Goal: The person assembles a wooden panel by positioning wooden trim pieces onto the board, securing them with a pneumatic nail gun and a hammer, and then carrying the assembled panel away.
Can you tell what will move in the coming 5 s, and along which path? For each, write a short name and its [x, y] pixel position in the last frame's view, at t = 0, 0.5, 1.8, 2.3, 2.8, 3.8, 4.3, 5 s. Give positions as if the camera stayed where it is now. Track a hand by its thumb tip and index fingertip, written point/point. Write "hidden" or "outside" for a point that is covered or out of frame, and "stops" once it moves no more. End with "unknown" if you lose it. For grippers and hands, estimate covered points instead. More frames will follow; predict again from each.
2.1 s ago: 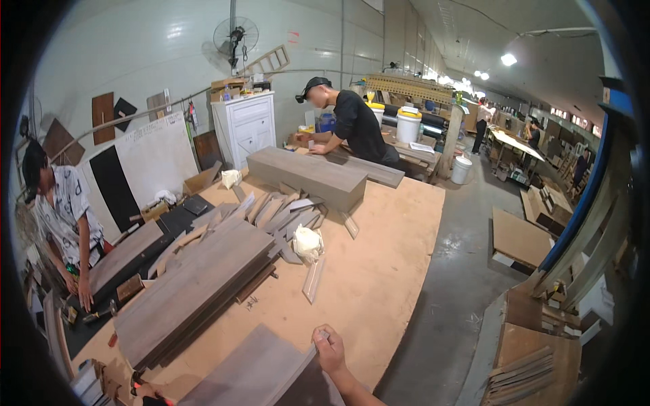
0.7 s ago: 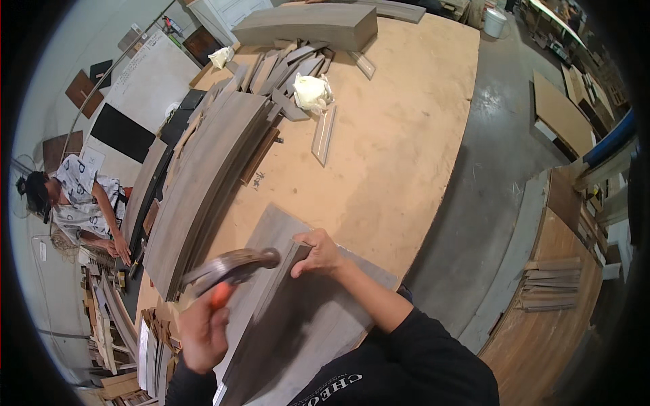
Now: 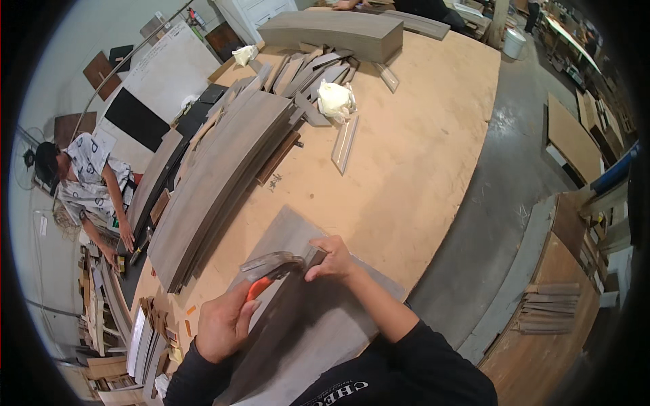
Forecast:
claw hammer with orange and black handle: [255, 290] [218, 270] stops
grey wooden panel with trim frame: [266, 330] [288, 329] [280, 359] [274, 355] [296, 330] [292, 336] [322, 332] [335, 325]
left hand: [253, 304]/[251, 282] [264, 384]/[248, 361] outside outside [167, 385]/[161, 384] [258, 399]/[258, 400] [257, 390]/[255, 398] [239, 372]/[226, 371]
right hand: [299, 279]/[312, 256] [342, 252]/[327, 250] [400, 162]/[389, 155] [386, 177]/[377, 178] [382, 209]/[386, 193] [396, 225]/[407, 218] [421, 253]/[435, 242] [456, 268]/[459, 264]

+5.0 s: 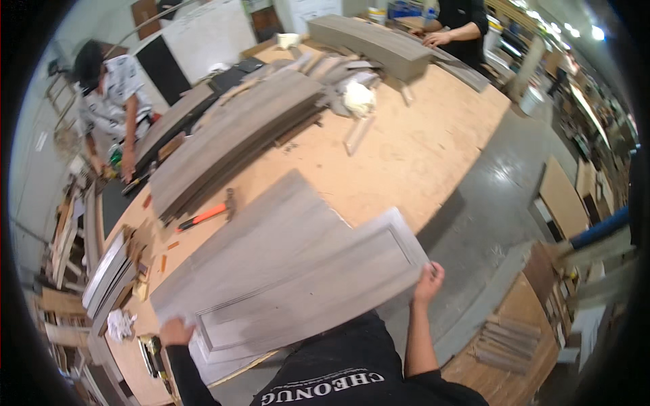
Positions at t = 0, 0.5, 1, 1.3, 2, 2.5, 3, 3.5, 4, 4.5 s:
claw hammer with orange and black handle: [206, 215] [203, 208] [405, 229] [410, 241] [397, 234] [253, 227] [328, 291] [332, 289] [287, 325] [328, 322]
grey wooden panel with trim frame: [305, 294] [321, 292] [362, 280] [363, 282] [355, 283] [347, 280] [305, 287] [298, 290] [281, 297] [267, 310]
left hand: [197, 323]/[184, 321] [207, 208]/[205, 202] [420, 230]/[413, 225] [427, 242]/[425, 237] [418, 236]/[417, 229] [275, 226]/[271, 220] [338, 285]/[339, 279] [346, 281]/[346, 275] [295, 315]/[288, 301] [328, 318]/[301, 306]
right hand: [426, 265]/[430, 263] [404, 270]/[407, 267] [389, 271]/[375, 274] [386, 270]/[372, 274] [389, 269]/[379, 272] [400, 274]/[403, 259] [386, 274]/[384, 263] [386, 273]/[385, 263] [374, 283]/[372, 271] [366, 288]/[362, 275]

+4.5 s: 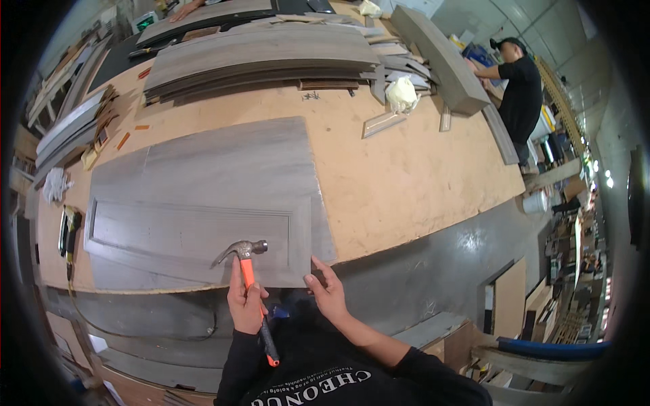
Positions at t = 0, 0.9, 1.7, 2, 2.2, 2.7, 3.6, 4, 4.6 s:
claw hammer with orange and black handle: [251, 287] [248, 194] [235, 121] [235, 121] [235, 121] [235, 121] [228, 118] [243, 146] [227, 161]
grey wooden panel with trim frame: [198, 242] [187, 232] [232, 228] [231, 215] [235, 209] [237, 211] [242, 220] [225, 217] [224, 219]
left hand: [255, 285]/[234, 257] [251, 201]/[237, 168] [198, 249]/[204, 228] [191, 226]/[189, 209] [189, 227]/[187, 210] [203, 223]/[192, 208] [221, 127]/[218, 121] [241, 141]/[235, 151] [248, 170]/[254, 159]
right hand: [307, 276]/[310, 260] [318, 264]/[319, 251] [412, 229]/[400, 222] outside [496, 377]/outside [394, 191]/[388, 181] [325, 198]/[328, 189] [305, 195]/[316, 180] [300, 192]/[317, 180]

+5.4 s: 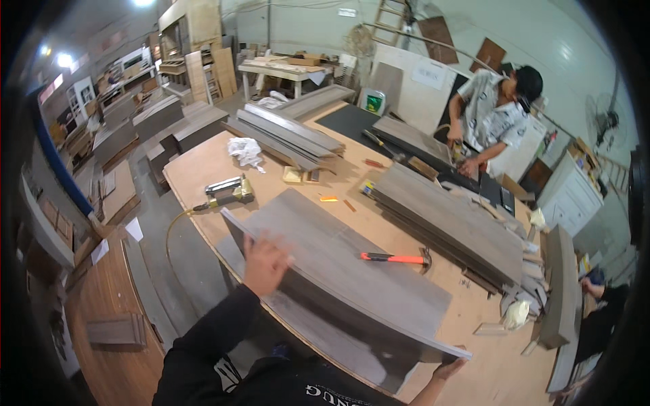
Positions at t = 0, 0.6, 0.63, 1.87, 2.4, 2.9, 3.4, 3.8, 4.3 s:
grey wooden panel with trim frame: [330, 313] [311, 315] [311, 316] [117, 323] [115, 330] hidden hidden hidden hidden
left hand: [289, 262]/[287, 241] [229, 230]/[222, 226] [230, 236]/[219, 229] [113, 332]/[117, 341] [143, 351]/[136, 356] [195, 365]/[196, 365] [256, 337]/[264, 331] outside outside
right hand: [461, 358]/[451, 352] [478, 346]/[464, 339] [475, 340]/[461, 335] [136, 322]/[141, 318] [152, 333]/[162, 322] [250, 366]/[264, 362] outside outside outside

